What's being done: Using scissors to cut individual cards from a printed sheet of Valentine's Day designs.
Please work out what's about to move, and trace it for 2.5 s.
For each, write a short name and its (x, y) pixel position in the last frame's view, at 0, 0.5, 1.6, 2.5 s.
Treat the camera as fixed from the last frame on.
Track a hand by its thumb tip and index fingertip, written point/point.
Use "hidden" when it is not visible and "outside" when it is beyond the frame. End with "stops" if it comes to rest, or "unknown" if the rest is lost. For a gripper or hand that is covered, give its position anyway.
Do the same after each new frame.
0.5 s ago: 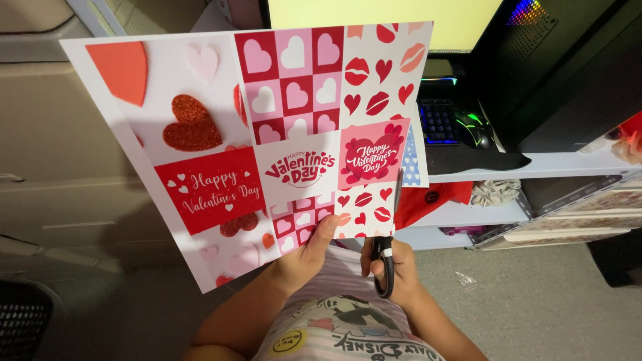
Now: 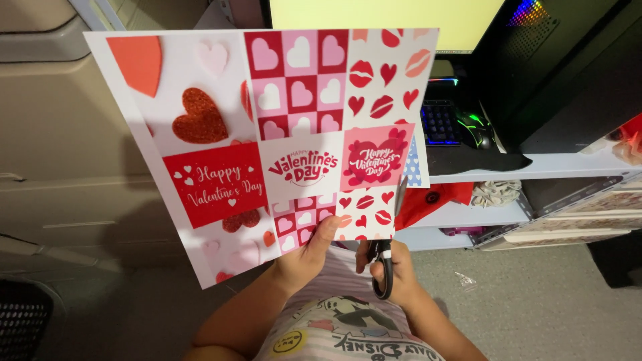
printed Valentine's Day card sheet: (279, 147) (280, 162) (283, 166) (278, 162)
right hand: (377, 268)/(360, 268) (379, 266)/(361, 257) (377, 258)/(362, 254) (371, 248)/(358, 246)

